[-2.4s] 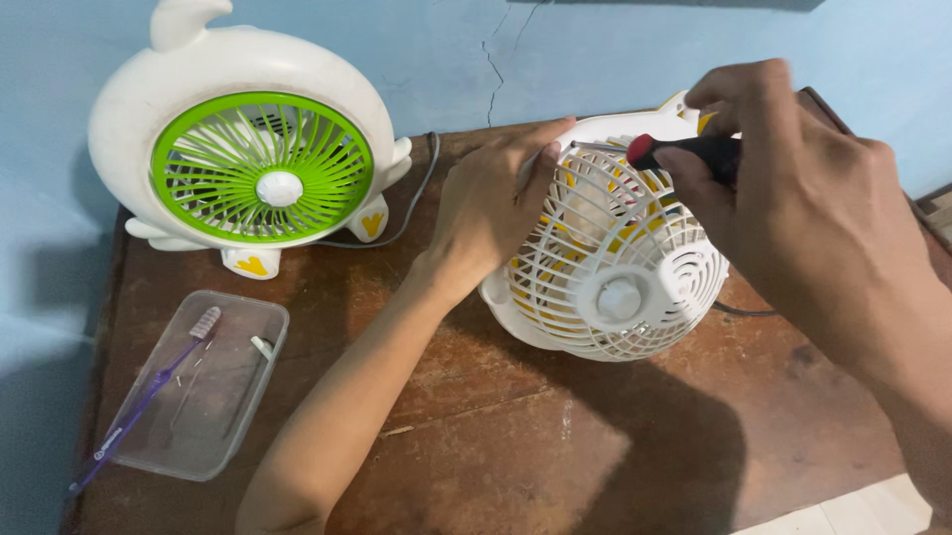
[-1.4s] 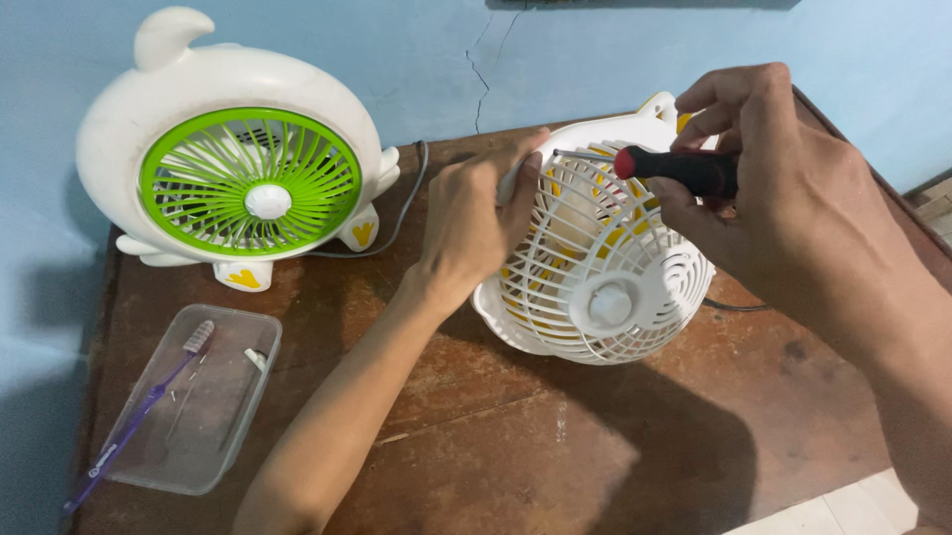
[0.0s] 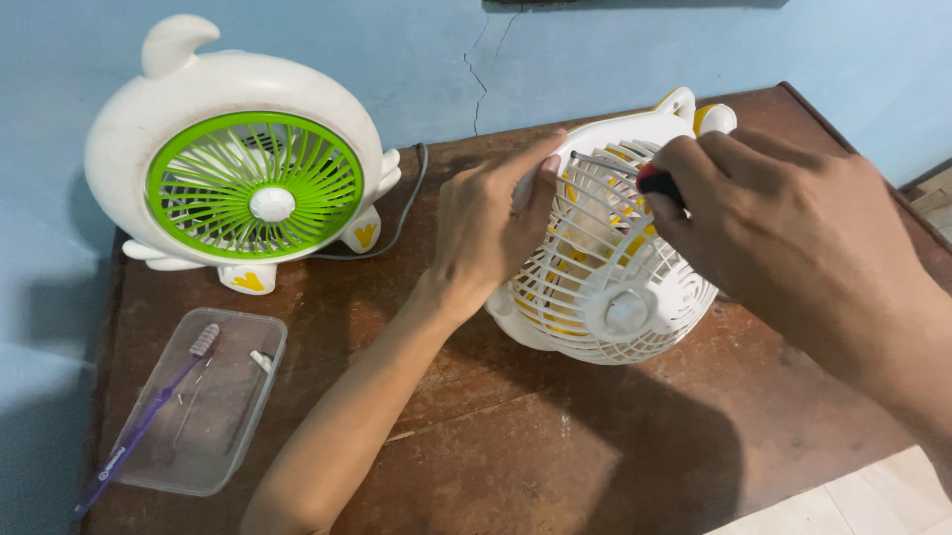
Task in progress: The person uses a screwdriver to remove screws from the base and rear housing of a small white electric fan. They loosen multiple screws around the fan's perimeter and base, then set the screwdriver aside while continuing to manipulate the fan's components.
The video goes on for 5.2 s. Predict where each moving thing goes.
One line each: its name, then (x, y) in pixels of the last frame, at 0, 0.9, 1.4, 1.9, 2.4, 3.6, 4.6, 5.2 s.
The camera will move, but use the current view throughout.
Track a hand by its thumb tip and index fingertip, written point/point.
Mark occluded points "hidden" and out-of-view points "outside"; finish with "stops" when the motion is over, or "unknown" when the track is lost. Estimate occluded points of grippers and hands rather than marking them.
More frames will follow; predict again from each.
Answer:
white and yellow electric fan: (613, 241) (618, 231) (624, 229) (623, 232) (617, 225) (581, 221) (549, 214) (570, 222)
red and black screwdriver: (657, 181) (663, 194) (755, 145) (620, 98) (597, 93) (280, 313) (177, 400) (182, 400)
left hand: (550, 170)/(562, 134) (559, 176)/(568, 141) (558, 166)/(564, 133) (547, 174)/(560, 138) (540, 180)/(558, 146) (516, 165)/(519, 152) (534, 171)/(540, 163) (537, 172)/(540, 164)
right hand: (672, 209)/(698, 171) (664, 221)/(716, 219) (711, 178)/(752, 168) (614, 127)/(646, 128) (597, 110)/(635, 89) (290, 330)/(291, 299) (185, 395)/(188, 386) (194, 402)/(200, 396)

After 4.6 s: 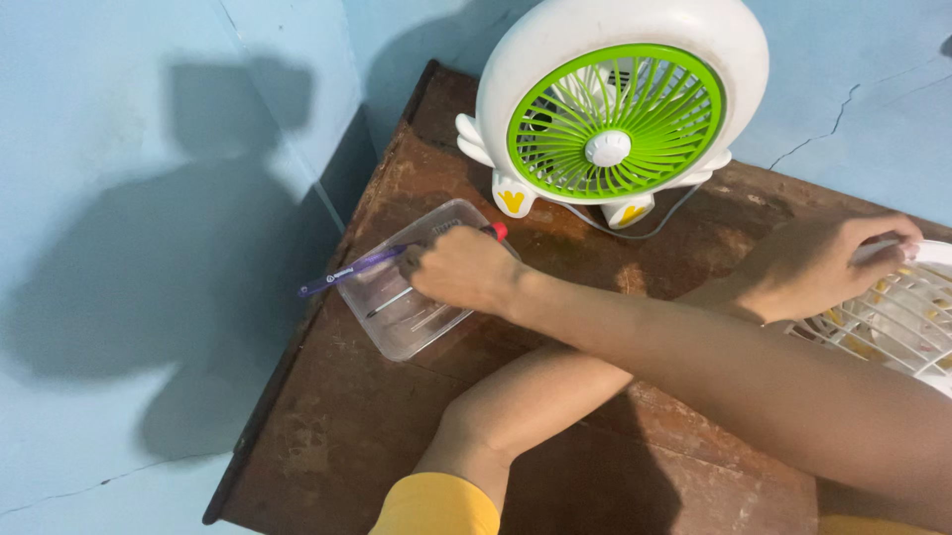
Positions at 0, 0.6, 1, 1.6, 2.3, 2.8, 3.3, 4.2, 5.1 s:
white and yellow electric fan: (890, 312) (936, 339) outside outside outside outside outside outside outside
red and black screwdriver: (431, 276) (440, 280) (531, 318) outside outside outside outside outside outside
left hand: (912, 259)/(919, 252) (935, 265)/(937, 257) (926, 267)/(945, 250) outside outside outside outside outside outside
right hand: (439, 276)/(443, 270) (448, 287)/(452, 284) (542, 315)/(528, 289) outside outside outside outside outside outside

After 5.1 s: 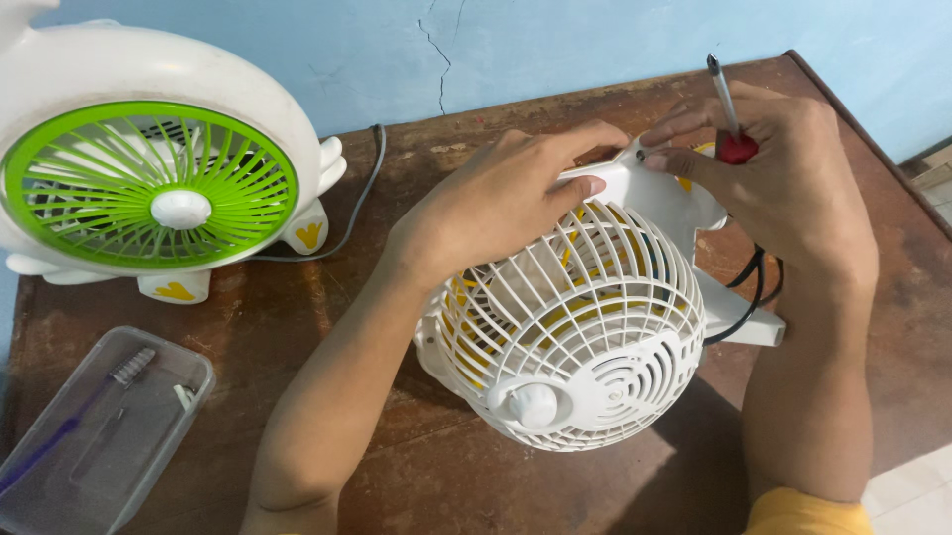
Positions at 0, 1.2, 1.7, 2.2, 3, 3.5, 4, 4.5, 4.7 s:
red and black screwdriver: (735, 141) (770, 118) (741, 202) (708, 182) (683, 167) (704, 161) (705, 168) (696, 167) (697, 162)
left hand: (589, 191)/(624, 147) (573, 176)/(593, 138) (572, 174)/(602, 132) (568, 183)/(598, 141) (548, 192)/(601, 150) (584, 178)/(633, 129) (553, 196)/(578, 167) (579, 187)/(607, 157) (580, 182)/(598, 152)
right hand: (659, 162)/(664, 127) (745, 146)/(762, 55) (749, 226)/(746, 179) (717, 207)/(717, 163) (723, 224)/(689, 149) (732, 191)/(777, 182) (709, 200)/(754, 143) (699, 190)/(739, 147) (697, 201)/(747, 107)

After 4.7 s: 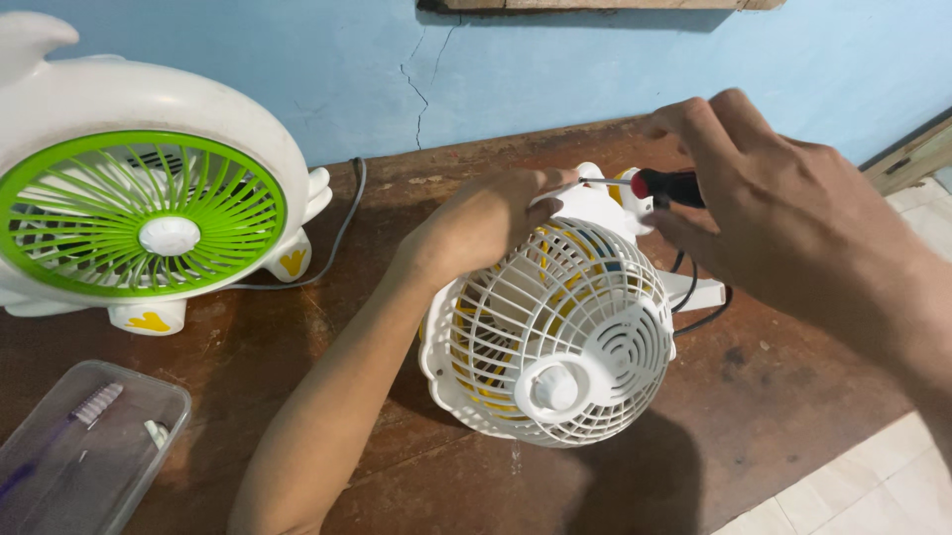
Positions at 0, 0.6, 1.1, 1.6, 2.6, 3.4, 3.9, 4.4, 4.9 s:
white and yellow electric fan: (547, 315) (553, 316) (550, 314) (551, 304) (551, 285) (550, 279) stops
red and black screwdriver: (654, 184) (665, 179) (677, 181) (666, 168) (667, 157) (659, 149) (662, 144) stops
left hand: (555, 205)/(568, 180) (564, 204)/(579, 181) (560, 199)/(563, 185) (552, 192)/(551, 191) (539, 182)/(543, 158) (540, 172)/(524, 184) (539, 176)/(540, 150) (542, 170)/(524, 188) (537, 173)/(522, 196)
right hand: (657, 216)/(691, 140) (691, 169)/(720, 112) (676, 195)/(708, 110) (708, 183)/(742, 117) (691, 177)/(746, 92) (703, 154)/(741, 87) (689, 146)/(734, 77) (687, 144)/(733, 68) (677, 164)/(720, 67)

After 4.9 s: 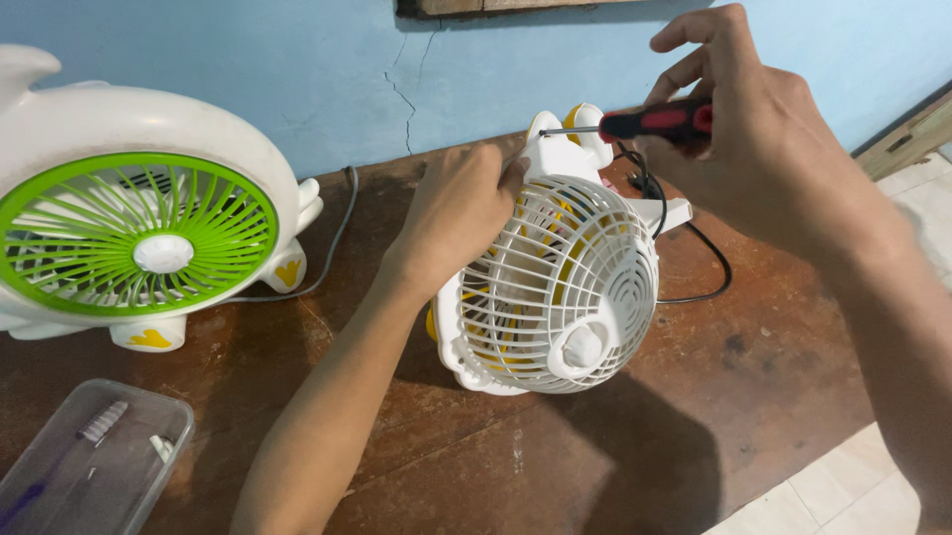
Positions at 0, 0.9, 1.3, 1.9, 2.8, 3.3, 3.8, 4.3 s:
white and yellow electric fan: (544, 270) (549, 264) (560, 264) (569, 260) (591, 347) (578, 309) (538, 320) (538, 311)
red and black screwdriver: (628, 125) (632, 177) (650, 180) (662, 168) (603, 177) (611, 169) (635, 187) (742, 196)
left hand: (517, 168)/(506, 192) (563, 275)/(534, 191) (584, 297)/(562, 205) (591, 304)/(587, 225) (604, 350)/(620, 290) (512, 371)/(586, 326) (632, 368)/(616, 278) (604, 374)/(603, 258)
right hand: (648, 148)/(677, 50) (617, 209)/(694, 202) (642, 211)/(728, 208) (682, 208)/(752, 174) (628, 179)/(645, 162) (655, 172)/(651, 156) (664, 222)/(671, 205) (808, 183)/(786, 165)

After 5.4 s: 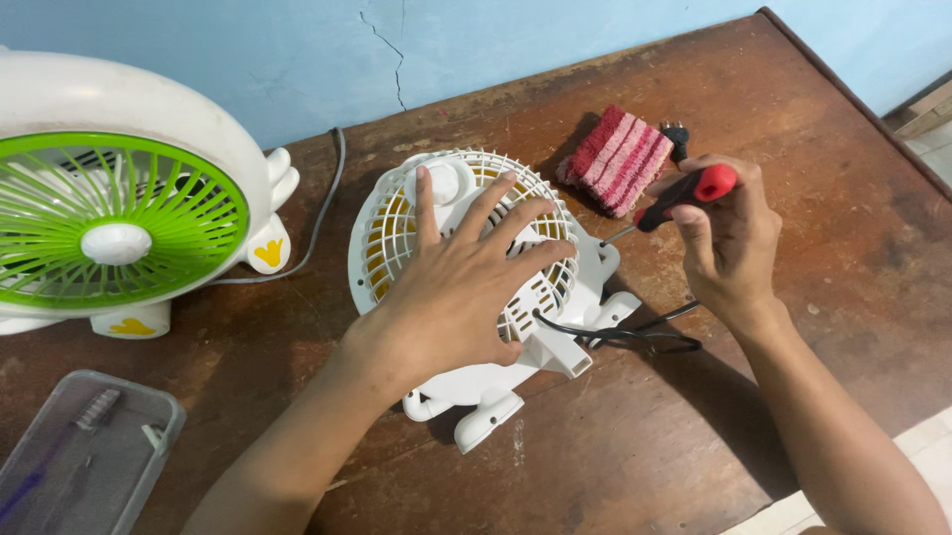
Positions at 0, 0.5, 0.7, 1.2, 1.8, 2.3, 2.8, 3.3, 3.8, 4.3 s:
red and black screwdriver: (662, 210) (645, 186) (632, 196) (640, 203) (634, 203) (640, 201) (640, 211) (627, 208) (643, 205) (649, 206)
right hand: (679, 199)/(695, 171) (668, 177)/(663, 118) (643, 201)/(651, 146) (676, 201)/(663, 175) (644, 195)/(650, 167) (660, 190)/(675, 158) (678, 198)/(677, 165) (651, 190)/(663, 169) (680, 177)/(690, 159) (684, 179)/(699, 159)

